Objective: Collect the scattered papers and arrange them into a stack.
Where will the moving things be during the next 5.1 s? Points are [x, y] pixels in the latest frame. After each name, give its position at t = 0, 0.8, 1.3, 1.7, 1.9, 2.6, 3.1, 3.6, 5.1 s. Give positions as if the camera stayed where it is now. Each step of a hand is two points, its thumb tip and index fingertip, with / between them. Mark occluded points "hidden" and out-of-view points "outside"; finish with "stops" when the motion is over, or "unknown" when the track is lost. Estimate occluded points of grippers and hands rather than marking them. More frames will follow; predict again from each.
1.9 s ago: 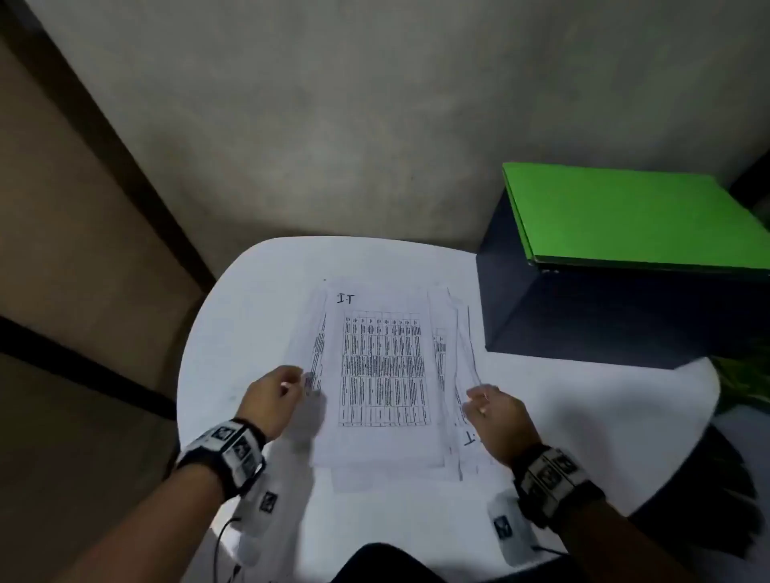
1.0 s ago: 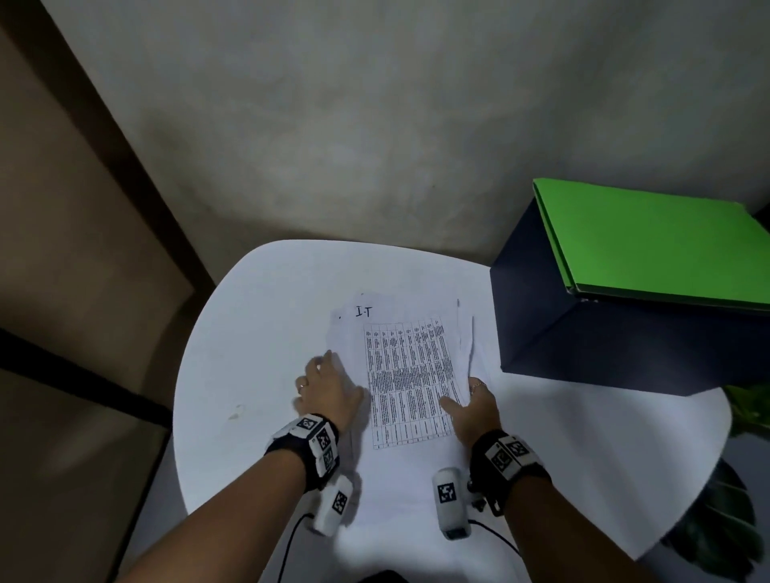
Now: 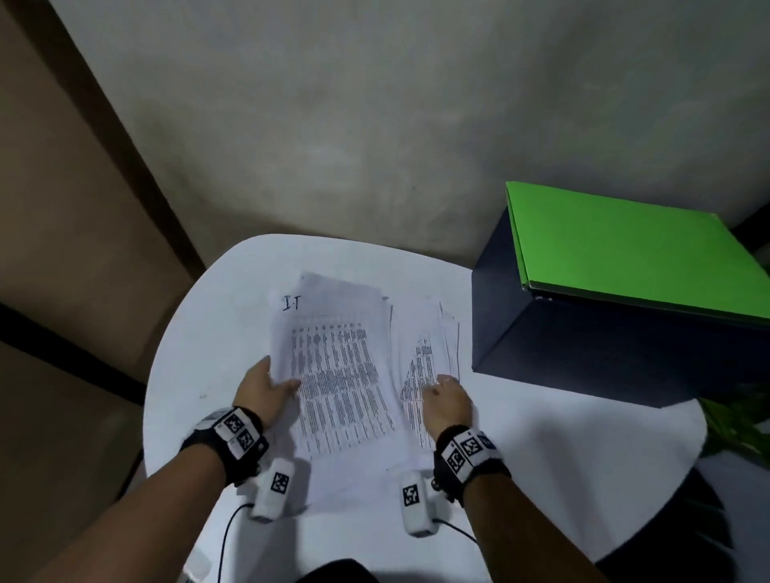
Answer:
stack of printed papers: [339, 382] [284, 354] [306, 390] [296, 400] [333, 401] [278, 381] [279, 382] [283, 381] [308, 397]
papers labelled Receptionist: hidden hidden hidden hidden hidden [388, 372] [397, 375] [400, 375] [434, 302]
left hand: [302, 377]/[288, 377] [242, 348]/[231, 340] [270, 379]/[253, 379] [293, 382]/[276, 381] [261, 355]/[270, 377] [238, 372]/[224, 368] [234, 371]/[225, 363] [240, 370]/[231, 360] [269, 389]/[255, 390]
right hand: [427, 387]/[437, 383] [396, 407]/[451, 371] [443, 365]/[458, 355] [459, 306]/[475, 291] [415, 383]/[431, 350] [377, 401]/[432, 380] [417, 408]/[444, 388] [409, 412]/[447, 388] [480, 317]/[497, 305]

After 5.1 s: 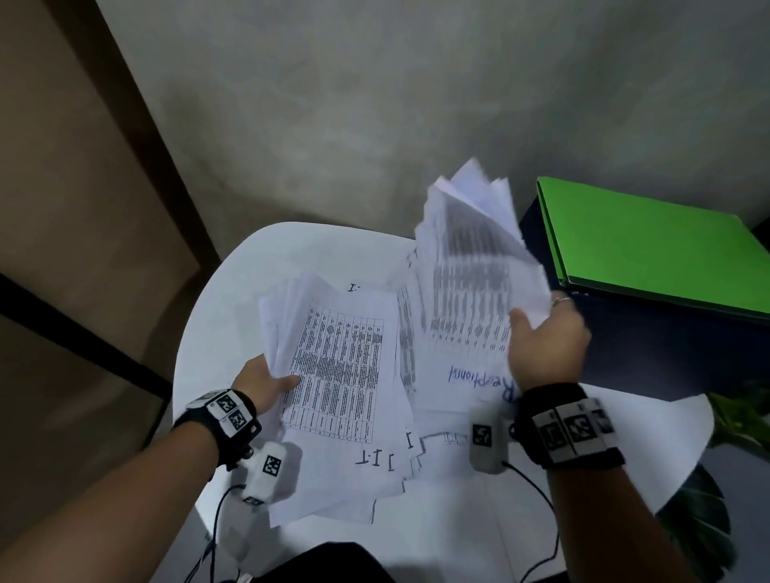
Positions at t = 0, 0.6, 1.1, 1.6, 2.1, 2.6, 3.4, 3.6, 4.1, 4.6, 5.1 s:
stack of printed papers: [337, 385] [342, 418] [326, 393] [347, 384] [347, 384] [347, 384] [343, 389] [331, 389] [351, 270] [378, 323] [315, 265]
papers labelled Receptionist: [475, 295] [509, 227] [406, 373] [360, 387] [360, 387] [360, 387] hidden hidden hidden hidden hidden
printed sheet marked IT: hidden [344, 268] [287, 265] [244, 255] [249, 260] [287, 267] [339, 381] hidden hidden hidden hidden
left hand: [300, 376]/[286, 377] [311, 370]/[303, 369] [290, 335]/[270, 355] [305, 310]/[288, 286] [302, 321]/[300, 318] [315, 287]/[314, 294] [302, 363]/[262, 355] [293, 368]/[279, 369] [252, 260]/[249, 244] [332, 329]/[328, 304] [279, 261]/[269, 253]
right hand: [520, 310]/[535, 299] [538, 280]/[555, 274] [449, 392]/[472, 377] [406, 405]/[432, 373] [404, 402]/[434, 373] [401, 403]/[430, 377] [382, 394]/[404, 371] [373, 395]/[404, 376] [417, 315]/[417, 306] [407, 335]/[428, 329] [386, 403]/[451, 376]

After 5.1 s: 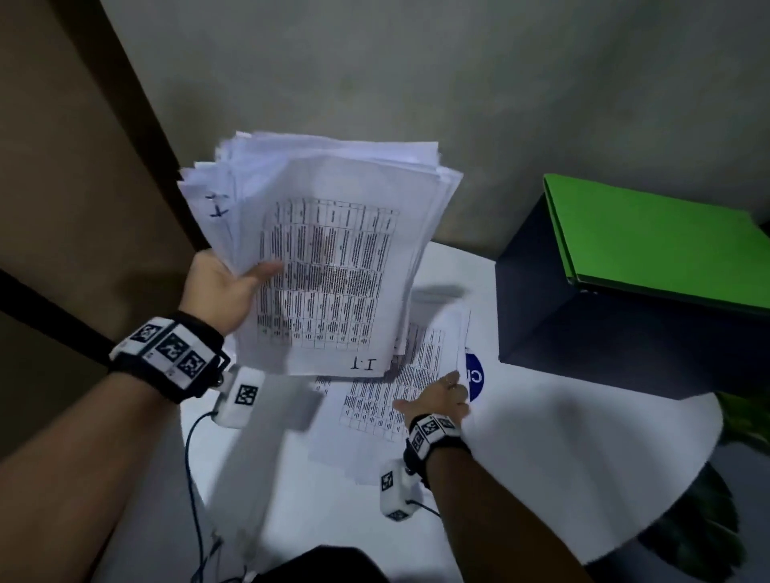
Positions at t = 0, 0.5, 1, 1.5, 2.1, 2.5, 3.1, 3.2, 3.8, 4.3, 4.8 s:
stack of printed papers: [322, 264] [310, 299] [326, 348] [339, 392] [346, 381] [345, 378] [342, 379] [342, 380] [349, 376] [346, 391] [340, 393]
papers with red IT mark: hidden hidden hidden [417, 379] [435, 351] [431, 350] [436, 335] [453, 305] [369, 347] [348, 386] [341, 390]
left hand: [287, 261]/[276, 253] [273, 299]/[245, 306] [295, 340]/[285, 338] [310, 367]/[276, 380] [301, 365]/[278, 370] [295, 364]/[273, 367] [292, 364]/[270, 370] [291, 366]/[270, 371] [262, 328]/[284, 355] [293, 368]/[260, 356] [287, 371]/[252, 359]
right hand: [393, 403]/[458, 375] [429, 397]/[452, 387] [455, 389]/[472, 363] [527, 299]/[538, 296] [432, 375]/[453, 378] [432, 379]/[455, 369] [472, 344]/[476, 329] [504, 316]/[507, 301] [422, 336]/[421, 323] [429, 365]/[458, 353] [499, 318]/[508, 313]

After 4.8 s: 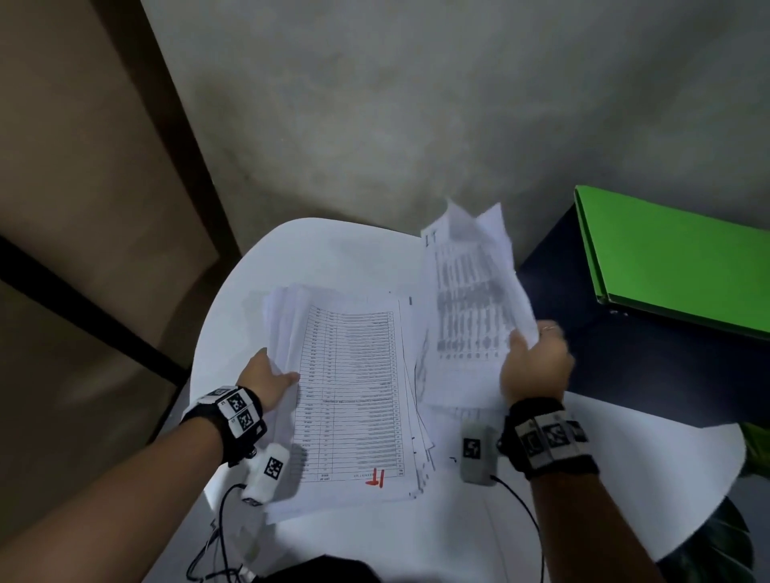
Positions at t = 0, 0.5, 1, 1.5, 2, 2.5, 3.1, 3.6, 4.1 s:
stack of printed papers: [349, 397] [332, 415] [346, 391] [338, 389] [327, 385] [379, 383] [389, 365] [426, 254] [417, 333]
papers with red IT mark: [351, 394] [361, 479] hidden hidden hidden hidden hidden hidden hidden
left hand: [298, 371]/[264, 356] [292, 352]/[295, 371] [311, 371]/[289, 365] [305, 367]/[276, 363] [295, 364]/[265, 354] [318, 336]/[314, 344] [353, 343]/[344, 330] [356, 267]/[346, 244] [370, 311]/[352, 282]
right hand: [521, 333]/[530, 328] [470, 328]/[482, 313] [449, 391]/[492, 390] [445, 387]/[476, 386] [502, 318]/[513, 316] [439, 385]/[466, 371] [422, 369]/[471, 345] [469, 308]/[487, 309] [482, 327]/[510, 304]

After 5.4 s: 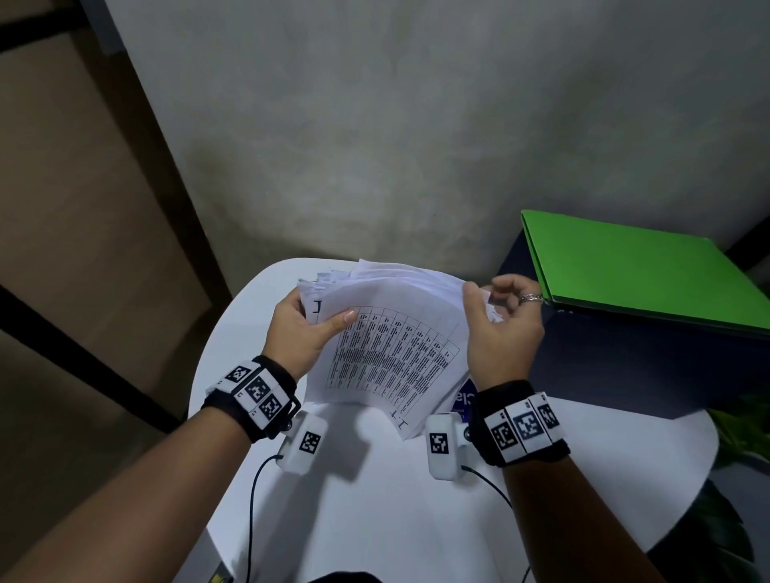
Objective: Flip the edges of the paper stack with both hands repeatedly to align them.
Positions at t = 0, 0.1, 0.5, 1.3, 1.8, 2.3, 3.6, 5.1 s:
stack of printed papers: [391, 349] [393, 349] [392, 345] [404, 346] [408, 339] [409, 337] [409, 352] [396, 343]
left hand: [355, 313]/[338, 290] [355, 312]/[340, 290] [356, 310]/[348, 295] [364, 308]/[336, 286] [344, 264]/[349, 267] [369, 265]/[360, 240] [382, 320]/[360, 290] [322, 260]/[322, 245]
right hand: [477, 286]/[494, 287] [483, 284]/[489, 277] [490, 282]/[492, 289] [446, 346]/[469, 332] [449, 334]/[461, 322] [459, 323]/[496, 287] [493, 299]/[491, 294] [431, 349]/[456, 317]

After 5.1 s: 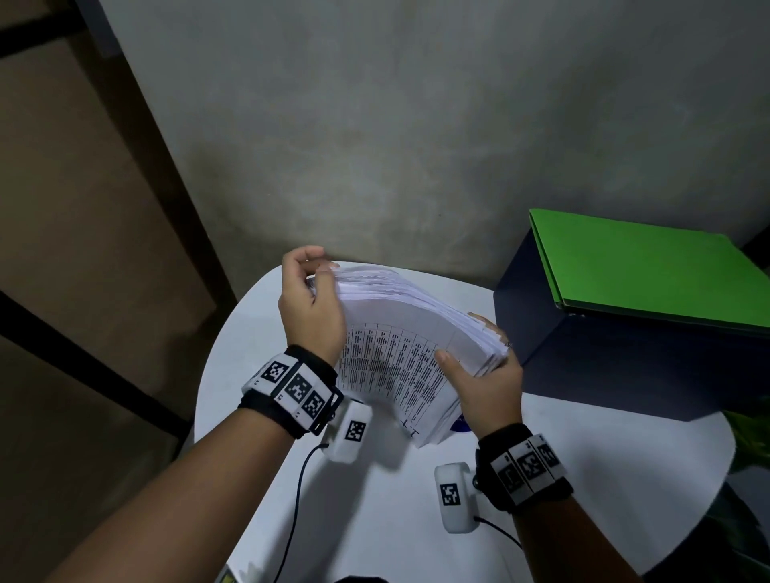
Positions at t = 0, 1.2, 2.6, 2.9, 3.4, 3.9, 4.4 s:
stack of printed papers: [403, 352] [413, 356] [414, 338] [412, 303] [413, 258] [417, 340] [424, 363]
left hand: [326, 268]/[326, 253] [376, 331]/[354, 301] [405, 310]/[398, 240] [358, 266]/[344, 278] [329, 290]/[329, 288] [384, 304]/[374, 289] [382, 342]/[371, 317]
right hand: [439, 357]/[465, 324] [480, 315]/[484, 309] [429, 313]/[439, 305] [466, 314]/[544, 296] [487, 293]/[487, 286] [482, 319]/[484, 301] [469, 363]/[480, 358]

